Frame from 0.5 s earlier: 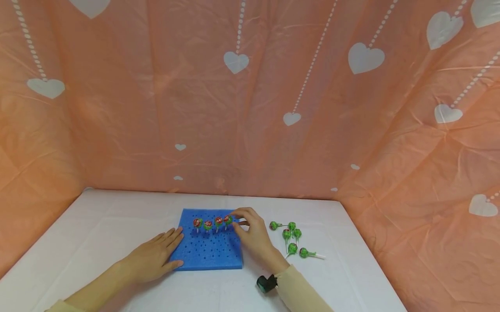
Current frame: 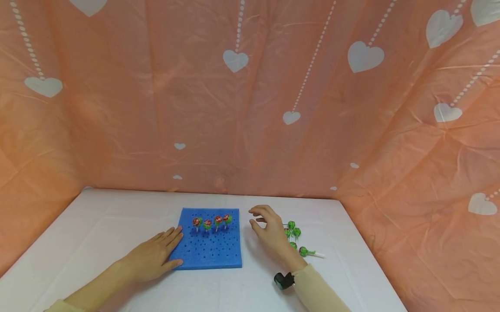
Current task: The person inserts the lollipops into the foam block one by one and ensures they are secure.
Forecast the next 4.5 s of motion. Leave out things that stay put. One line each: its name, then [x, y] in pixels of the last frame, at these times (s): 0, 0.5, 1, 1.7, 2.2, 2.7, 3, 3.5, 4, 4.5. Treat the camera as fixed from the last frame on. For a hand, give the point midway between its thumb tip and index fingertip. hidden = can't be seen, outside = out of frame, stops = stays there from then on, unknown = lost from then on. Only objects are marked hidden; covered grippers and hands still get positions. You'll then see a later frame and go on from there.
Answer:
green and red wrapped lollipop: [273, 225] [273, 224] [273, 224] [273, 224] [273, 224] [271, 221] [269, 217] [264, 214] [257, 209] [246, 212]
right hand: [247, 216] [266, 219] [269, 224] [270, 226] [269, 226] [267, 224] [264, 220] [259, 215] [253, 211] [242, 213]

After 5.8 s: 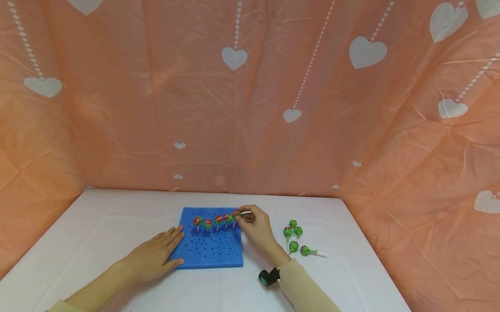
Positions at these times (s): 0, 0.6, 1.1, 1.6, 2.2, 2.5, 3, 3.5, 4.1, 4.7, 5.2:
green and red wrapped lollipop: [305, 250] [305, 250] [305, 250] [305, 250] [305, 250] [305, 250] [305, 250] [305, 250] [306, 249] [306, 246] [301, 239]
right hand: [234, 215] [233, 218] [234, 216] [242, 215] [265, 221] [279, 227] [298, 241] [301, 248] [300, 252] [301, 247] [295, 239]

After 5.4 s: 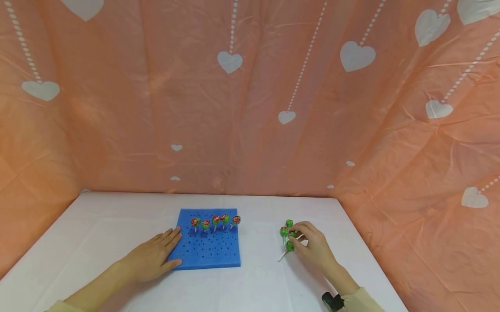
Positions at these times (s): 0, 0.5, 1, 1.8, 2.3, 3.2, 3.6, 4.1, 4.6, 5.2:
green and red wrapped lollipop: [293, 235] [276, 230] [255, 227] [225, 229] [211, 230] [200, 232] [199, 232] [194, 235] stops
right hand: [287, 235] [271, 231] [251, 228] [220, 229] [206, 230] [194, 231] [193, 232] [190, 234] [189, 235] [197, 232]

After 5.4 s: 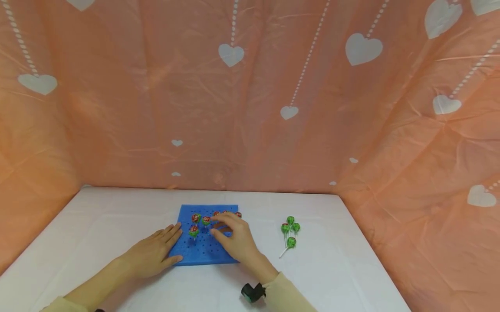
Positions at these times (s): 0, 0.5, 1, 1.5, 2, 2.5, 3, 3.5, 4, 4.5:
green and red wrapped lollipop: [291, 243] [291, 243] [291, 243] [291, 243] [292, 243] [291, 244] [291, 244] [290, 241] [278, 234] [260, 230]
right hand: [207, 226] [244, 219] [281, 219] [294, 231] [288, 241] [288, 243] [288, 243] [286, 241] [274, 234] [256, 229]

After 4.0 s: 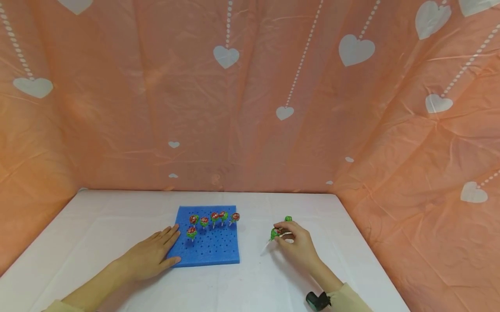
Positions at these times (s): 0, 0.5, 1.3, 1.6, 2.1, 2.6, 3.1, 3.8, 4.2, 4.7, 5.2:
green and red wrapped lollipop: [275, 234] [257, 229] [228, 229] [219, 228] [210, 228] [204, 228] [203, 229] [201, 232] stops
right hand: [271, 234] [254, 229] [222, 229] [213, 229] [204, 229] [199, 229] [196, 230] [195, 232] [199, 230] [223, 221] [257, 214]

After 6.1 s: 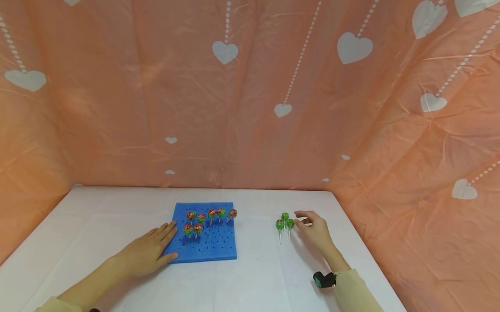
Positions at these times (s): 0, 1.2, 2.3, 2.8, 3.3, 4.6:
green and red wrapped lollipop: [290, 224] [289, 223] [292, 220] [286, 217] [266, 219] [224, 221]
right hand: [292, 218] [287, 222] [288, 221] [280, 218] [262, 220] [219, 223]

